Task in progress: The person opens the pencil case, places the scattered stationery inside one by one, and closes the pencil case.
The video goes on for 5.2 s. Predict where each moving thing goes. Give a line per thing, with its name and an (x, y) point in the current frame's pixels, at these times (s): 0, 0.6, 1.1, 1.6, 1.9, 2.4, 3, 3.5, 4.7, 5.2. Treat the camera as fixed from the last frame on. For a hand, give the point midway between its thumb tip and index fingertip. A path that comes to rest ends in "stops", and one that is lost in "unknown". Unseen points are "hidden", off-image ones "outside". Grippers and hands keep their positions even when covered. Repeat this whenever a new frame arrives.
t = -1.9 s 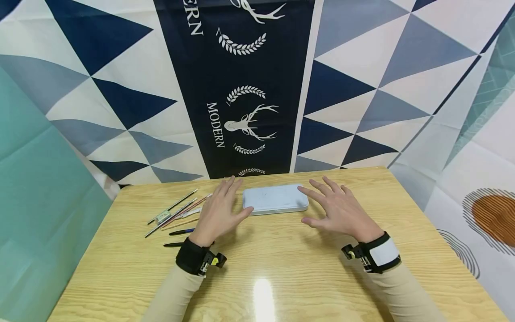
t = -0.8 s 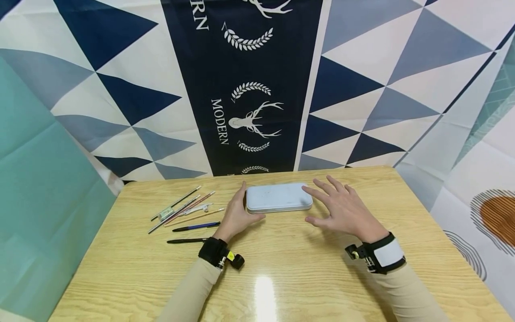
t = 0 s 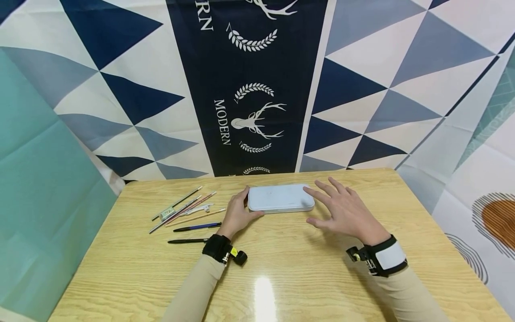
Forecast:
right hand: (315, 203) (311, 195) (290, 196) (287, 201) (286, 200) (286, 199) (288, 193) (284, 192) (283, 190) (282, 197)

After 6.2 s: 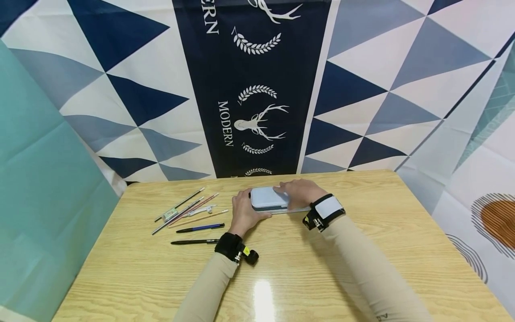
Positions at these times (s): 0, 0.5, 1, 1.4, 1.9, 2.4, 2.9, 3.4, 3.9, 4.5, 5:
light blue pencil case: (282, 199) (282, 198) (282, 197) (282, 194) (281, 191) stops
right hand: (289, 199) (291, 194) (292, 183) (292, 174) (292, 171) (288, 167) (288, 171) (288, 172) (291, 168) (316, 166) (317, 169)

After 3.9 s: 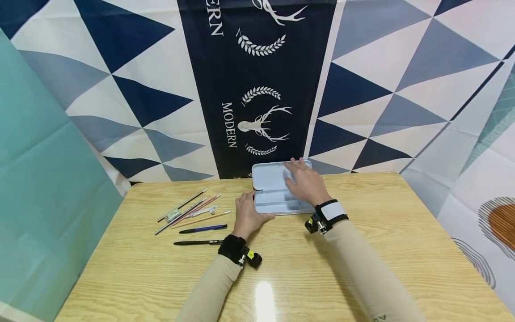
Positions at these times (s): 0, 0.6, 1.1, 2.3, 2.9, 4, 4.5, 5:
right hand: (294, 170) (320, 168) (321, 170) (319, 187) (319, 192) stops

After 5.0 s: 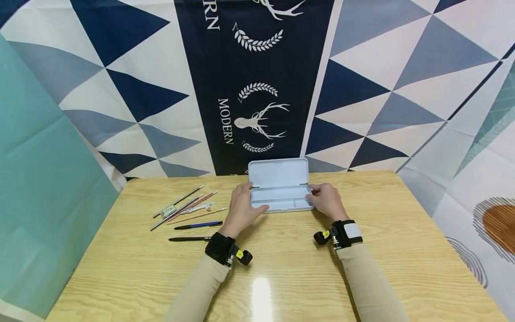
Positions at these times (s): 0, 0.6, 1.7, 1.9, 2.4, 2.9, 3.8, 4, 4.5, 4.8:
left hand: (269, 194) (250, 197) (210, 197) (209, 201) (208, 206) (207, 209) (205, 209) stops

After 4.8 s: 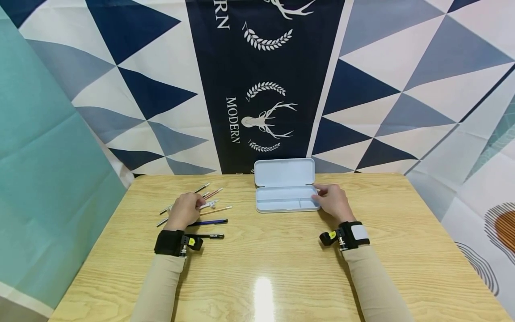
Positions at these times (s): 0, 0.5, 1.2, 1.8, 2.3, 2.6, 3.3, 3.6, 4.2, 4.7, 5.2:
white drawing compass: (204, 206) (205, 198) (212, 194) (225, 190) (238, 193) (244, 194) (261, 197) (270, 197) (278, 200) (279, 202) (280, 203)
left hand: (209, 208) (209, 199) (216, 195) (229, 191) (242, 194) (248, 194) (263, 197) (273, 196) (279, 199) (282, 202) (283, 202)

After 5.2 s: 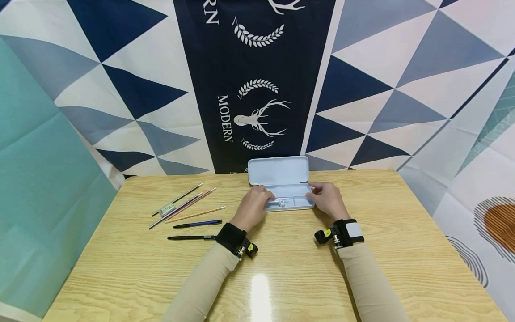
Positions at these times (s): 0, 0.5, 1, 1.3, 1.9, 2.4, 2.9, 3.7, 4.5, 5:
left hand: (278, 201) (277, 201) (278, 201) (278, 200) (278, 202) (281, 198) (279, 195) (257, 196) (238, 198) (229, 197)

